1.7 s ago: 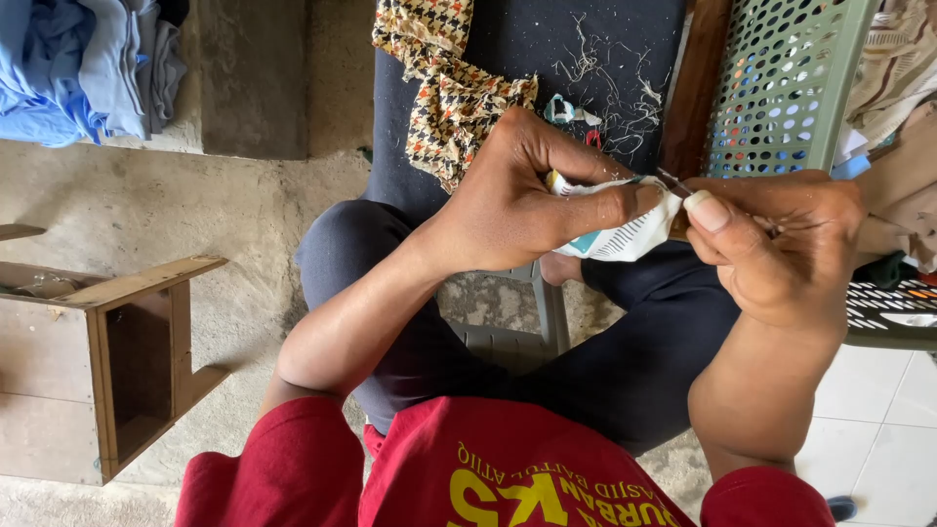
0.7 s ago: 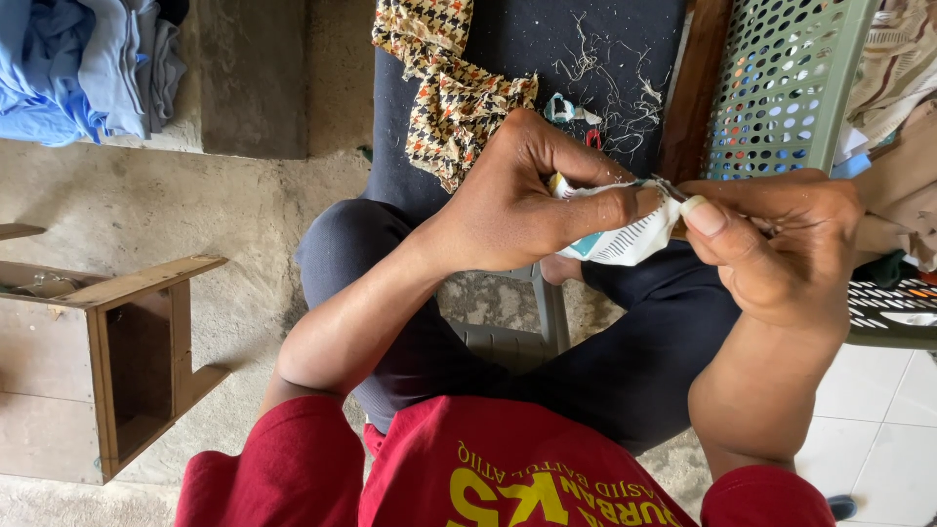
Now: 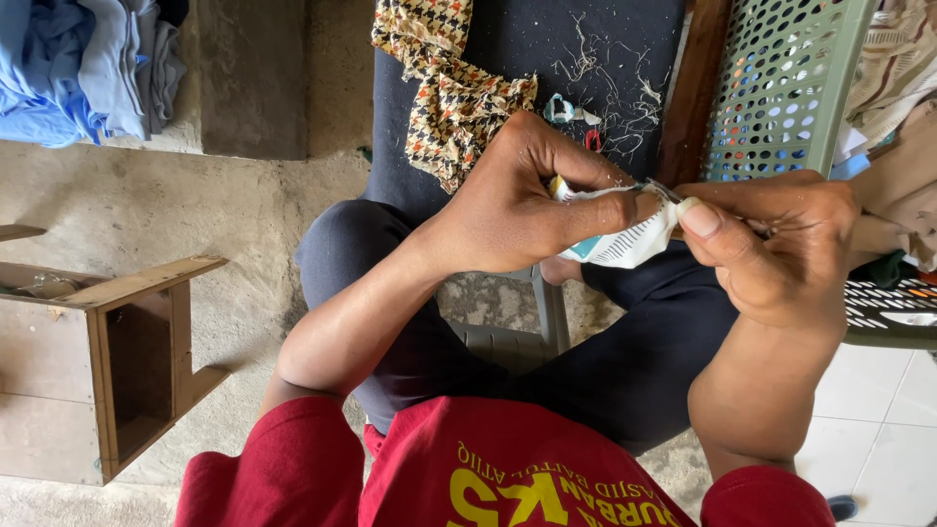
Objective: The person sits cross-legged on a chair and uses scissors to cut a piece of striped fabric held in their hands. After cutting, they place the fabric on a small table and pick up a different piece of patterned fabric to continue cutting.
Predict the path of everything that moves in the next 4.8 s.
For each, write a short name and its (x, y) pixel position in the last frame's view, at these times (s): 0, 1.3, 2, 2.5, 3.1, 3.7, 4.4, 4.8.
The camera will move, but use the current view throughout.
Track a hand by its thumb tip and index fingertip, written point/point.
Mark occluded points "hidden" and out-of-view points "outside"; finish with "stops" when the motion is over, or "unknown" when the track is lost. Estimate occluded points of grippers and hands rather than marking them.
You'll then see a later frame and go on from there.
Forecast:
white striped fabric piece: (621, 234) (620, 241) (619, 241) (621, 233) (625, 232) (632, 223) (645, 203) (655, 190)
small metal thread snips: (697, 209) (692, 213) (694, 217) (698, 211) (719, 191) (754, 218) (817, 218) (852, 196)
left hand: (657, 205)/(600, 251) (659, 212)/(593, 256) (659, 212)/(579, 251) (655, 202)/(606, 248) (656, 207)/(640, 241) (650, 211)/(657, 223) (655, 191)/(652, 195) (659, 179)/(669, 142)
right hand: (694, 207)/(670, 201) (687, 214)/(673, 200) (690, 216)/(674, 201) (694, 212)/(674, 194) (729, 202)/(704, 185) (686, 215)/(697, 221) (742, 210)/(753, 213) (780, 200)/(843, 195)

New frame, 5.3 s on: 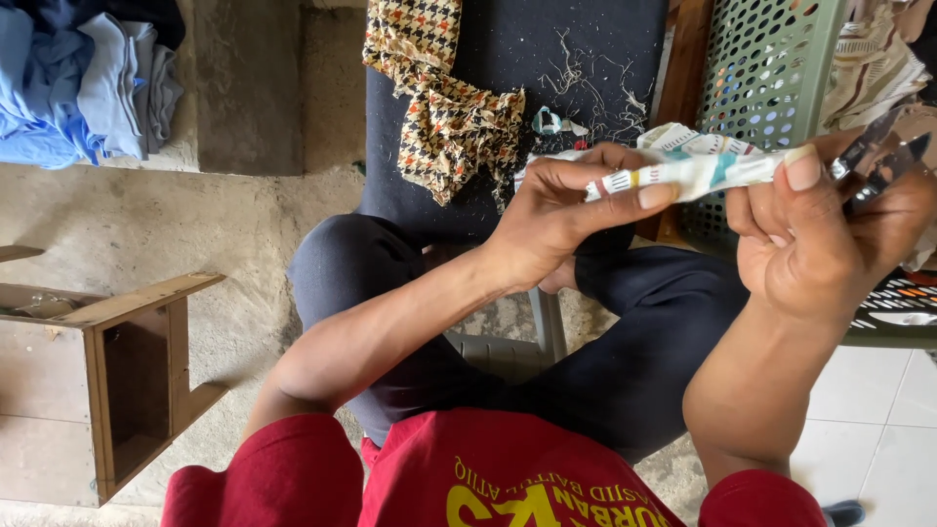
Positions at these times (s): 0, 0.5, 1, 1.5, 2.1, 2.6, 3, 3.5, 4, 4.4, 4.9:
white striped fabric piece: (681, 170) (620, 198) (650, 191) (655, 170) (639, 183) (657, 173) (644, 173) (640, 167) (637, 173) (617, 172) (593, 176)
small metal thread snips: (873, 161) (788, 204) (830, 180) (875, 159) (832, 178) (827, 180) (823, 166) (824, 172) (821, 173) (787, 183) (758, 205)
left hand: (653, 204)/(664, 184) (610, 162)/(573, 189) (659, 276)/(664, 163) (630, 173)/(645, 163) (652, 200)/(660, 204) (649, 197)/(655, 171) (653, 211)/(659, 187) (621, 178)/(563, 201) (655, 216)/(661, 170) (648, 190)/(629, 222) (628, 198)/(617, 214)
right hand: (798, 155)/(814, 185) (726, 183)/(746, 213) (763, 159)/(772, 198) (805, 142)/(804, 179) (768, 149)/(784, 203) (762, 150)/(774, 197) (764, 130)/(765, 175) (759, 141)/(762, 179) (760, 139)/(755, 170) (726, 153)/(748, 198) (702, 180)/(717, 193)

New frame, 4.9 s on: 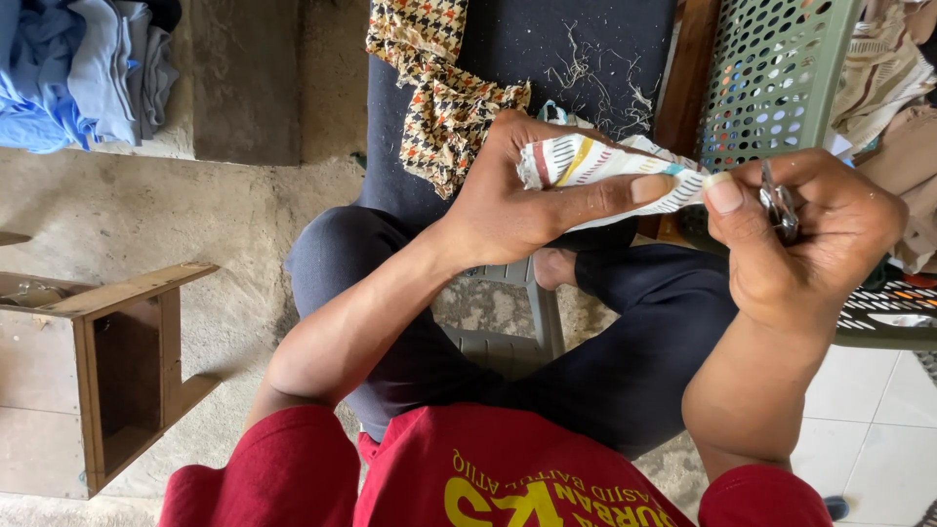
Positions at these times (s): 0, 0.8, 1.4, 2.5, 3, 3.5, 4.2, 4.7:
small metal thread snips: (777, 205) (700, 191) (698, 194) (698, 198) (700, 188) (698, 196) stops
left hand: (656, 195)/(642, 210) (655, 186)/(641, 202) (657, 188)/(608, 221) (651, 194)/(625, 216) (648, 196)/(629, 215) (653, 192)/(612, 221) (652, 201)/(626, 218) (650, 201)/(629, 218)
right hand: (722, 178)/(735, 192) (717, 186)/(733, 254) (710, 184)/(727, 255) (714, 188)/(739, 254) (723, 186)/(756, 252) (711, 184)/(733, 253) stops

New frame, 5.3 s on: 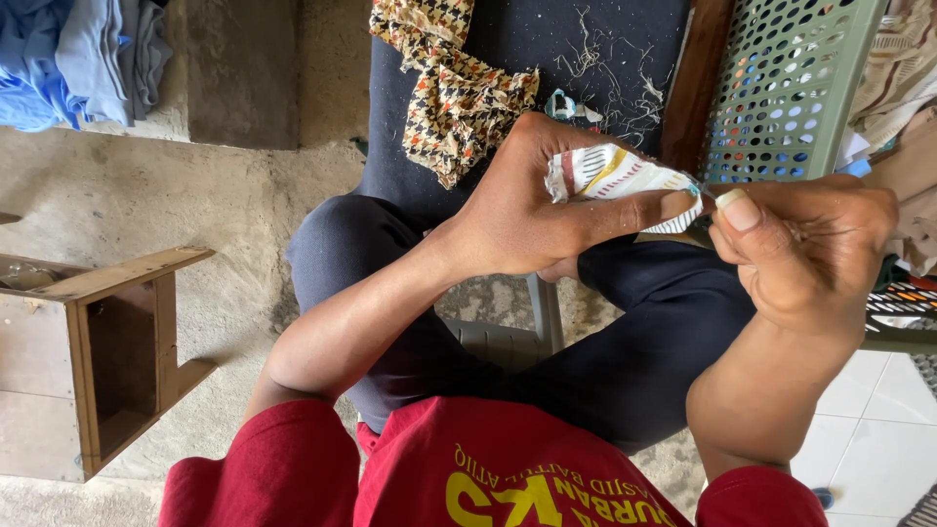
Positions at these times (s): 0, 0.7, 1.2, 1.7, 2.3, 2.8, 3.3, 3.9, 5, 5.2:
left hand: (676, 209)/(647, 225) (683, 212)/(648, 231) (679, 213)/(649, 232) (682, 218)/(648, 236) (680, 221)/(643, 238) (677, 223)/(645, 240) (682, 228)/(634, 242) (681, 231)/(646, 243) (683, 226)/(622, 243) (682, 224)/(638, 243)
right hand: (737, 193)/(742, 253) (727, 194)/(738, 253) (724, 197)/(712, 223) (721, 202)/(718, 238) (717, 201)/(711, 234) (714, 202)/(702, 219) (708, 200)/(697, 220) (715, 204)/(700, 220) (716, 203)/(704, 225) (714, 198)/(708, 233)

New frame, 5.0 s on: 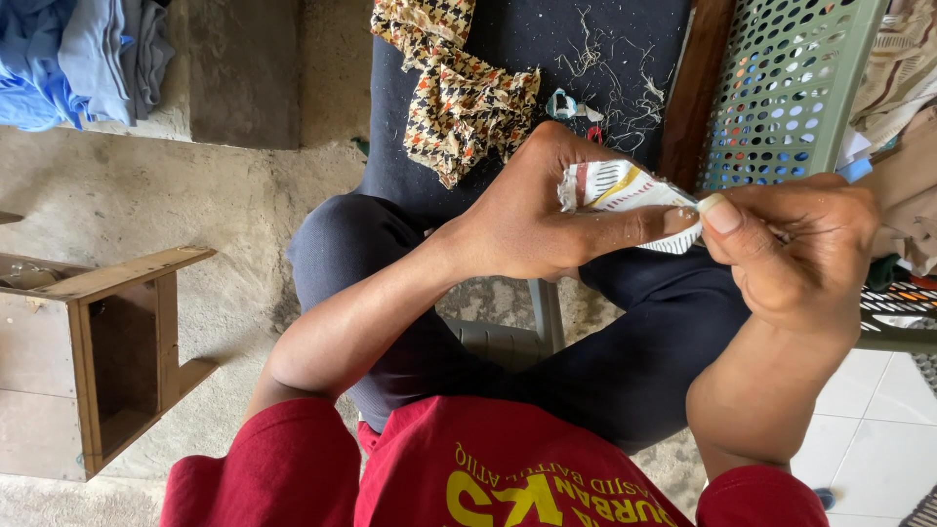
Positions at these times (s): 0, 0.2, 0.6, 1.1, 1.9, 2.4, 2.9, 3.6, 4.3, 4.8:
white striped fabric piece: (627, 195) (626, 195) (625, 193) (625, 192) (627, 197) (633, 209) (636, 212) (629, 208) (628, 212) (631, 217)
left hand: (683, 224)/(622, 241) (682, 222)/(639, 241) (676, 218)/(635, 238) (679, 215)/(626, 242) (676, 216)/(615, 242) (669, 211)/(587, 235) (669, 213)/(592, 234) (666, 211)/(592, 235) (668, 217)/(674, 259) (671, 228)/(683, 265)
right hand: (717, 201)/(704, 223) (715, 196)/(709, 232) (724, 205)/(713, 218) (722, 208)/(708, 215) (713, 209)/(699, 212) (723, 211)/(707, 209) (719, 213)/(704, 216) (707, 214)/(694, 202) (704, 207)/(691, 204) (701, 218)/(686, 211)

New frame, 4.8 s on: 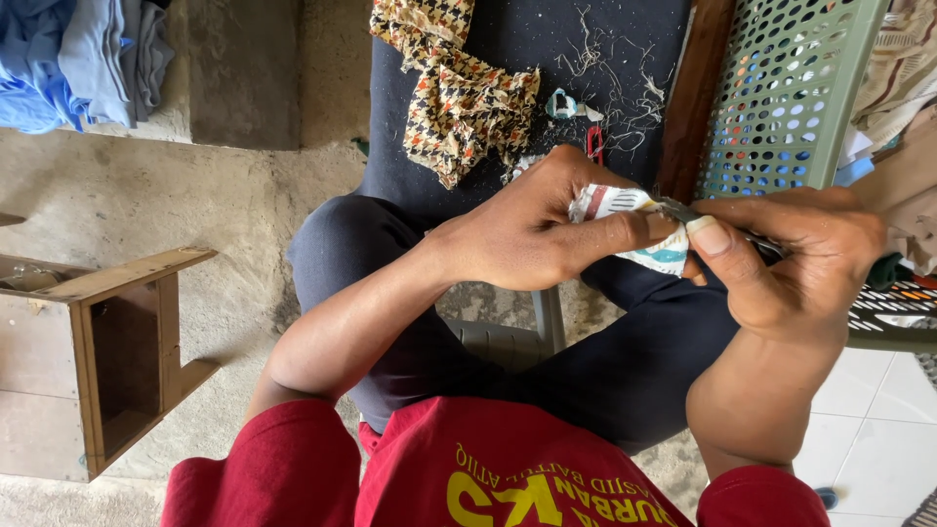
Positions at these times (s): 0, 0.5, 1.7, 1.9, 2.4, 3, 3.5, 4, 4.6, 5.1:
white striped fabric piece: (630, 220) (628, 219) (639, 209) (671, 184) (696, 167) (666, 175) (655, 177) (637, 192) (634, 213) (633, 212)
small metal thread snips: (714, 227) (725, 207) (793, 208) (830, 195) (884, 180) (848, 220) (831, 232) (766, 207) (723, 213) (717, 216)
left hand: (669, 230)/(682, 268) (668, 229)/(706, 247) (651, 197)/(658, 206) (660, 221)/(669, 192) (695, 195)/(700, 164) (681, 202)/(694, 183) (682, 184)/(670, 197) (672, 208)/(683, 194) (674, 203)/(669, 207) (678, 198)/(672, 202)
right hand: (700, 220)/(685, 213) (729, 213)/(717, 199) (709, 209)/(734, 214) (744, 190)/(755, 198) (788, 178)/(866, 194) (748, 217)/(846, 219) (738, 210)/(769, 224) (770, 231)/(742, 185) (745, 222)/(749, 279) (734, 224)/(704, 205)

